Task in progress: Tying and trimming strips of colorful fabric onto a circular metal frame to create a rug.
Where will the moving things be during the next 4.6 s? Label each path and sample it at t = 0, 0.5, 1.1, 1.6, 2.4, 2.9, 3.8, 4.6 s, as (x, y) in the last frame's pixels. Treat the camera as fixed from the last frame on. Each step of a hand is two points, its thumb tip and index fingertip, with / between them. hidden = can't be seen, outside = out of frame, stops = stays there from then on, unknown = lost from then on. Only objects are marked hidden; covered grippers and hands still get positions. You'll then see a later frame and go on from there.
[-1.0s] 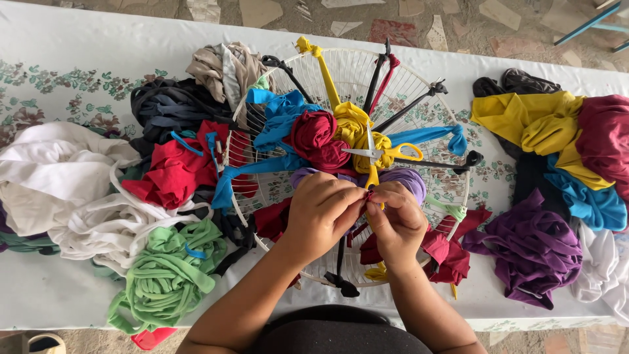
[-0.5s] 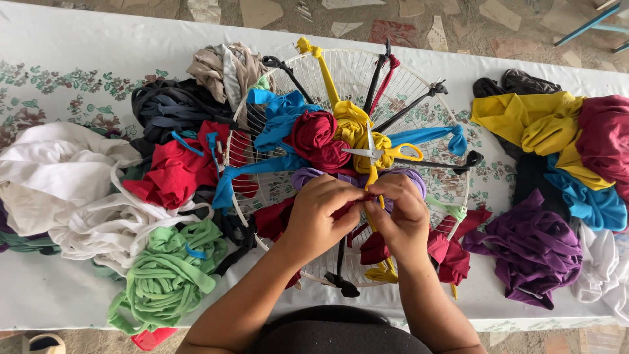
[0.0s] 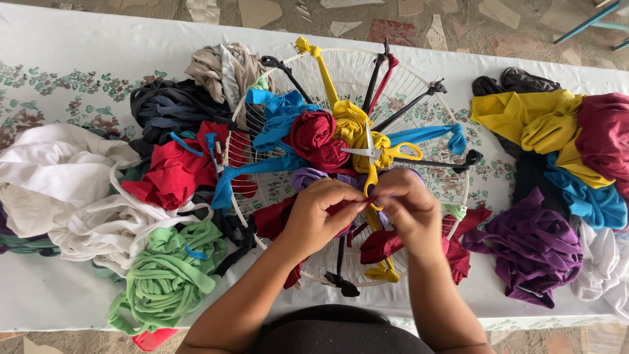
yellow-handled scissors: (376, 154) (378, 156) (387, 197) (388, 203) (440, 197) (380, 209) (374, 212) (402, 148)
dark red fabric strip: (379, 245) (394, 236) (375, 245) (378, 246) (381, 244) (379, 248) (374, 248) (400, 236)
left hand: (362, 207)/(360, 200) (355, 199)/(353, 195) (375, 223)/(377, 215) (365, 204)/(368, 198) (380, 220)/(380, 213) (357, 191)/(356, 186) (355, 191)/(355, 187) (356, 203)/(357, 198)
right hand: (378, 201)/(380, 196) (398, 164)/(392, 141) (384, 225)/(369, 202) (384, 233)/(387, 201) (392, 216)/(416, 190) (369, 244)/(384, 202) (361, 242)/(378, 211) (417, 190)/(431, 139)

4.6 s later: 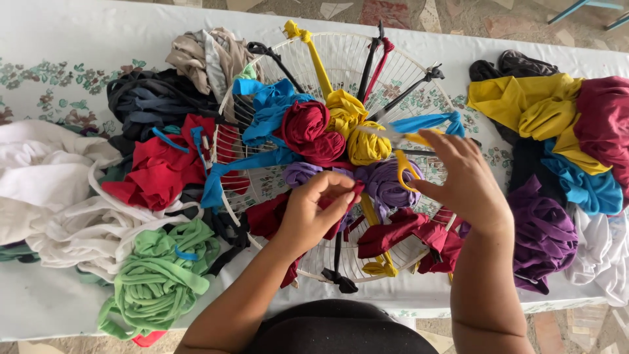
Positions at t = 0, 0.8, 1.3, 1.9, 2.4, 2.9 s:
dark red fabric strip: (395, 231) (379, 196) (348, 191) (303, 197) (374, 208) (378, 201)
left hand: (350, 198)/(351, 193) (353, 188)/(354, 182) (269, 150)/(276, 144) (260, 148)/(268, 140) (341, 196)/(340, 183) (358, 210)/(357, 201)
right hand: (412, 183)/(428, 130) (395, 216)/(395, 199) (430, 194)/(422, 195) (360, 230)/(356, 221) (405, 203)/(400, 205) (403, 203)/(405, 205)

